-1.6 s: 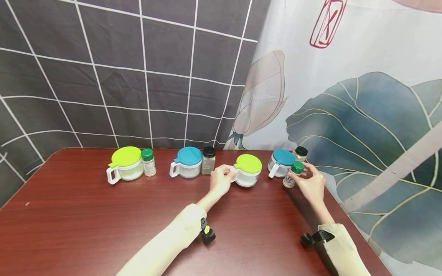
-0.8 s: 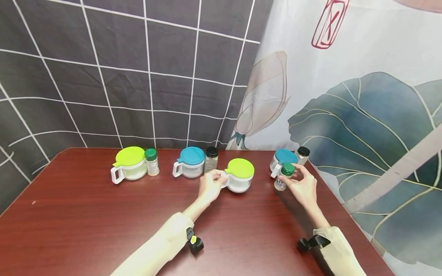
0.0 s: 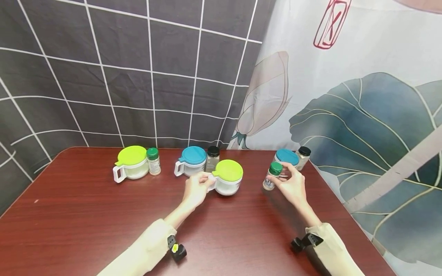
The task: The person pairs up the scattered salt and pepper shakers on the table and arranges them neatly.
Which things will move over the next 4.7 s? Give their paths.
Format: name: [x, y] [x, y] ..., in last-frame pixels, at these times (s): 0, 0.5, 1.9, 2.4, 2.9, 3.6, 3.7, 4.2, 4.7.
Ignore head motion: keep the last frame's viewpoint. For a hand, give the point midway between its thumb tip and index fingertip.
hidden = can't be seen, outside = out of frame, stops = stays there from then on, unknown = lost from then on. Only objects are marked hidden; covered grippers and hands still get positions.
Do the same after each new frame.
white seasoning pot with lime green lid: [228, 177] [220, 180] [186, 186] [176, 186] [163, 186] [148, 184] [147, 184] [139, 183] [133, 182]
shaker with green cap: [272, 176] [262, 178] [230, 183] [215, 185] [204, 183] [190, 179] [188, 178] [178, 178] [172, 176]
left hand: [216, 178] [207, 184] [171, 192] [160, 193] [146, 194] [131, 192] [129, 191] [121, 191] [115, 189]
right hand: [277, 171] [265, 172] [233, 177] [217, 179] [205, 178] [192, 173] [190, 173] [179, 172] [174, 171]

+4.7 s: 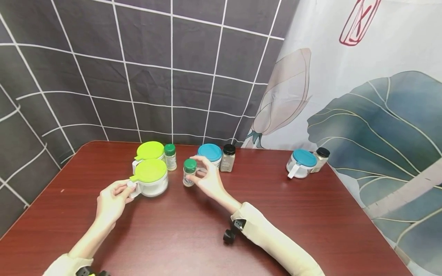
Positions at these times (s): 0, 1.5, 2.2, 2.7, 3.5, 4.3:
shaker with green cap: [189, 173] [174, 176] stops
right hand: [191, 168] [175, 173] [175, 178] [173, 178] [173, 178] [176, 176]

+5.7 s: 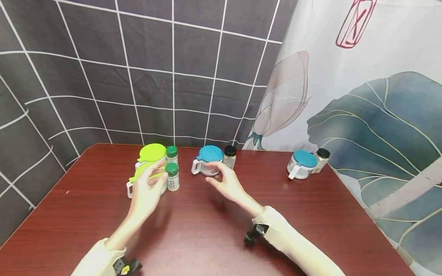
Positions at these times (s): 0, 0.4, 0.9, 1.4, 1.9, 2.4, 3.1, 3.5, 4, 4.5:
left hand: [166, 168] [181, 166] [203, 167] [221, 169] [236, 172] [248, 169] [261, 169] [264, 168] [267, 167] [272, 165]
right hand: [209, 173] [219, 171] [235, 168] [251, 163] [263, 161] [274, 158] [291, 158] [300, 157] [308, 156] [316, 156]

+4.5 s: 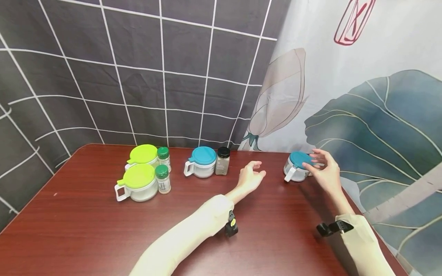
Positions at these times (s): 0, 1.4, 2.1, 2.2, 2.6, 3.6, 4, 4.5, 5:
left hand: [267, 167] [285, 172] [291, 176] [293, 177] [295, 177] [292, 179] [288, 173] [287, 172] [283, 172]
right hand: [313, 158] [331, 160] [329, 160] [329, 160] [328, 161] [323, 162] [323, 164] [321, 167] [318, 166]

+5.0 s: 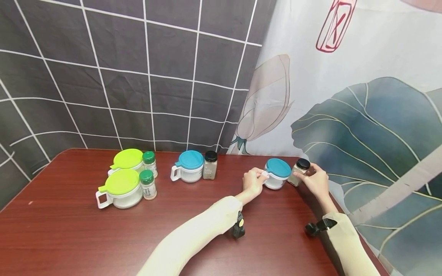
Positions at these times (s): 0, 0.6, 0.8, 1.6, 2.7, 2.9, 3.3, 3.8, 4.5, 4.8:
white seasoning pot with blue lid: [276, 173] [269, 172] [267, 174] [255, 177] [227, 183] [223, 183] [213, 183] [200, 184] [187, 186] [186, 187]
glass shaker with black cap: [298, 172] [294, 169] [292, 169] [285, 173] [266, 174] [262, 174] [252, 175] [238, 176] [222, 179] [217, 181]
left hand: [270, 175] [262, 174] [259, 175] [245, 179] [216, 189] [211, 189] [201, 190] [188, 192] [174, 194] [173, 195]
right hand: [304, 169] [298, 166] [297, 166] [290, 169] [271, 171] [266, 171] [256, 172] [241, 172] [225, 175] [219, 177]

